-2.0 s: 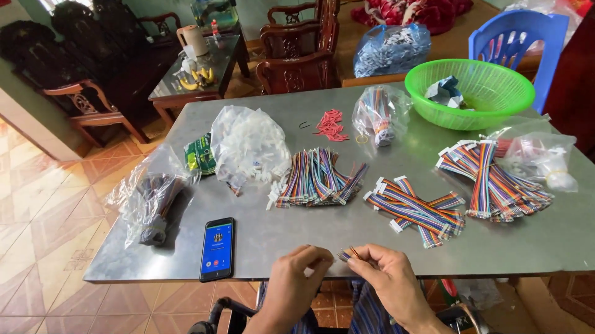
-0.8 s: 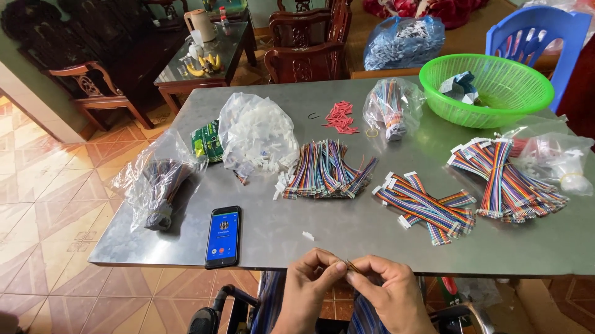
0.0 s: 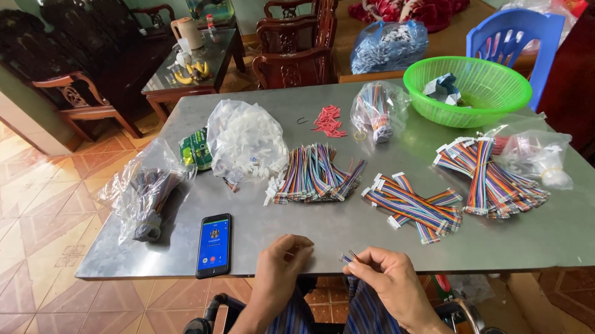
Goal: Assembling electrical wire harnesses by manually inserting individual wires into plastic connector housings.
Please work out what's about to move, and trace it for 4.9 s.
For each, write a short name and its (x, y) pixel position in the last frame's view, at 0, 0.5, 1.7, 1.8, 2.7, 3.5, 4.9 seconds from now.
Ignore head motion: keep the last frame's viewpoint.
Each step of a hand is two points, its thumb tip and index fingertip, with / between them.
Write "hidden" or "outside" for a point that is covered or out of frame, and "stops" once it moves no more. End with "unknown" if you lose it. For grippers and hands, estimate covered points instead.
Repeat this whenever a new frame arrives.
multicolored ribbon wire strip: (350, 258) (342, 269) (351, 269) (352, 271) (348, 276) (344, 275) (340, 273)
white plastic connector housing: (313, 251) (330, 263) (335, 267) (335, 267) (330, 269) stops
left hand: (310, 250)/(312, 248) (327, 260)/(334, 253) (333, 275)/(335, 258) (332, 274)/(336, 260) (328, 272)/(333, 261) (327, 273)/(333, 263) (331, 267)/(331, 281)
right hand: (350, 262)/(346, 272) (341, 275)/(336, 283) (346, 274)/(352, 288) (345, 276)/(352, 289) (339, 282)/(340, 290) (339, 277)/(334, 285) (335, 275)/(333, 285)

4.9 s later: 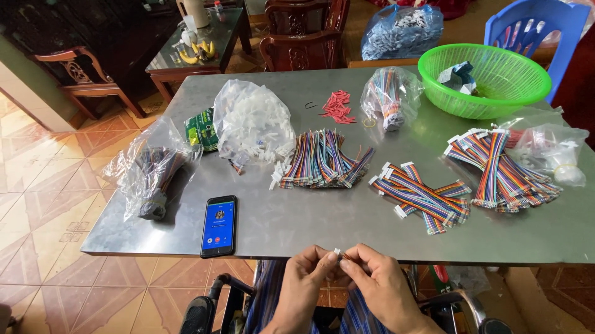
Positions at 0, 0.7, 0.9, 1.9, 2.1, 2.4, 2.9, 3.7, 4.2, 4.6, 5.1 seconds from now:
multicolored ribbon wire strip: (346, 259) (355, 286) (344, 267) (364, 276) (342, 244) (345, 242) (358, 278) (341, 303) (365, 294) stops
white plastic connector housing: (337, 252) (334, 258) (336, 258) (364, 222) (336, 197) (343, 197) (359, 231) hidden hidden (339, 261) (343, 258)
left hand: (337, 253)/(336, 267) (330, 255)/(331, 271) (333, 258)/(334, 270) (368, 308)/(359, 304) (352, 285)/(346, 295) (352, 283)/(346, 293) (362, 307)/(355, 296) (348, 271)/(344, 274) (337, 259)/(340, 252) (337, 260)/(341, 263) (338, 258)/(343, 253)
right hand: (341, 261)/(338, 270) (339, 265)/(339, 276) (339, 267)/(337, 276) (364, 236)/(360, 240) (345, 268)/(338, 270) (345, 277)/(342, 276) (365, 249)/(363, 250) (342, 276)/(354, 290) (358, 260)/(358, 270) (357, 263)/(355, 272) (355, 266)/(357, 277)

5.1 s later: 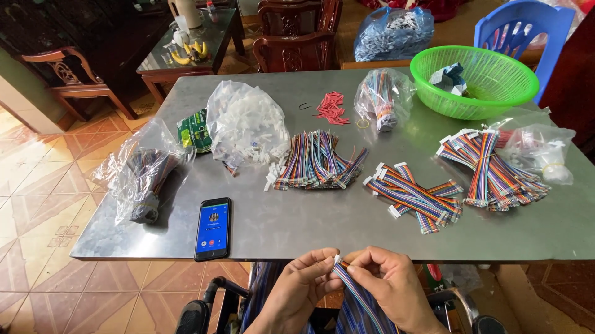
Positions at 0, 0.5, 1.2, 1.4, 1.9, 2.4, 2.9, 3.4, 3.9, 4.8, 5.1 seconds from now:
multicolored ribbon wire strip: (361, 295) (363, 295) (360, 287) (358, 284) (354, 278) (355, 278) (356, 277) (358, 279) (349, 280) (351, 305) (352, 306)
white plastic connector housing: (337, 260) (340, 259) (345, 262) (340, 260) (338, 259) (341, 259) (341, 258) (341, 259) (340, 260) (329, 268) (329, 269)
left hand: (332, 259)/(337, 255) (335, 258)/(341, 254) (344, 269)/(345, 258) (341, 264)/(341, 258) (338, 264)/(338, 256) (340, 264)/(341, 254) (339, 262)/(341, 254) (340, 263)/(342, 256) (337, 259)/(340, 263) (328, 269)/(328, 279) (330, 274)/(326, 283)
right hand: (349, 267)/(351, 278) (352, 266)/(354, 276) (359, 269)/(362, 282) (355, 267)/(352, 276) (353, 265)/(349, 269) (353, 264)/(350, 271) (350, 263)/(348, 271) (351, 262)/(350, 273) (345, 265)/(344, 277) (338, 279)/(345, 290) (337, 279)/(340, 293)

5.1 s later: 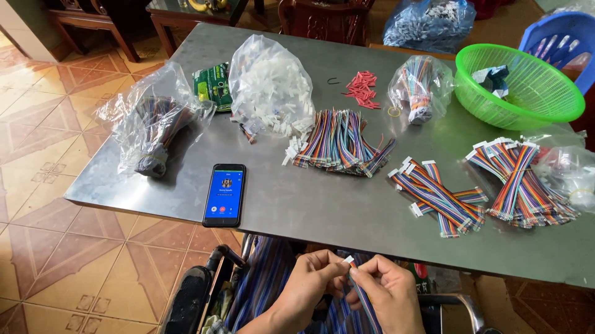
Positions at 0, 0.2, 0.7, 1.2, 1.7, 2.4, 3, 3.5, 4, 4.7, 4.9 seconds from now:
multicolored ribbon wire strip: (366, 302) (367, 304) (357, 277) (363, 291) (410, 255) (415, 263) (434, 209) stops
white plastic connector housing: (349, 260) (348, 259) (349, 260) (347, 253) (393, 214) (400, 209) (399, 178) stops
multicolored ribbon wire strip: (379, 158) (379, 158) (379, 158) (379, 158) (379, 158) (358, 163) (354, 215) (362, 226) (364, 237) (363, 253) (364, 266)
left hand: (348, 265)/(343, 274) (346, 263)/(345, 272) (348, 258)/(342, 275) (345, 253)/(337, 267) (378, 191)/(367, 171) (356, 191)/(356, 197) (354, 251)/(351, 254) (360, 258)/(357, 267) (362, 264)/(358, 271) (355, 289)/(351, 292) unknown
right hand: (352, 271)/(354, 285) (350, 273)/(351, 282) (350, 275)/(357, 289) (357, 262)/(356, 277) (408, 246)/(405, 258) (410, 243)/(412, 256) (376, 230)/(369, 232) (363, 256)/(362, 268) (359, 255)/(351, 256) (360, 253)/(359, 257) (369, 246)/(370, 254)

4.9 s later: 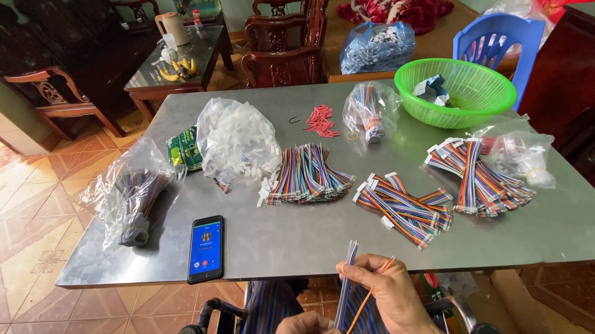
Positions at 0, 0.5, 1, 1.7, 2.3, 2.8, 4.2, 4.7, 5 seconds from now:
multicolored ribbon wire strip: (348, 288) (339, 306) (348, 311) (345, 276) (361, 272) (344, 277) stops
white plastic connector housing: hidden hidden hidden hidden hidden (318, 266) (324, 279) stops
right hand: (341, 268)/(343, 275) (326, 289)/(330, 301) (327, 295)/(327, 302) (332, 262)/(329, 264) (344, 255)/(348, 269) (338, 278)/(353, 294) (337, 285)/(352, 300) (337, 285)/(347, 300) (338, 285)/(344, 300)

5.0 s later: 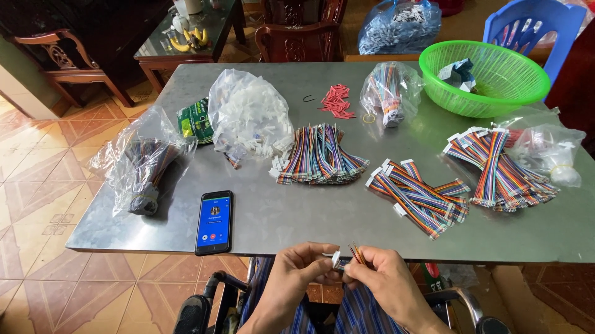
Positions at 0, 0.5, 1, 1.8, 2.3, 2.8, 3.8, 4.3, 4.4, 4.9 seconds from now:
multicolored ribbon wire strip: (353, 261) (356, 261) (352, 263) (350, 264) (347, 262) (345, 261) (345, 259) (349, 286) (349, 286) (340, 264)
left hand: (332, 260)/(339, 249) (337, 264)/(340, 251) (332, 262)/(336, 251) (331, 258)/(337, 251) (329, 258)/(335, 249) (326, 248)/(333, 257) (329, 248)/(327, 264) (324, 246)/(320, 263) stops
right hand: (346, 265)/(351, 280) (351, 266)/(368, 278) (345, 263)/(358, 278) (342, 266)/(345, 276) (339, 267)/(340, 275) (339, 265)/(341, 278) (335, 259)/(337, 269) (333, 257)/(325, 268) (334, 259)/(330, 272) (332, 265)/(331, 275)

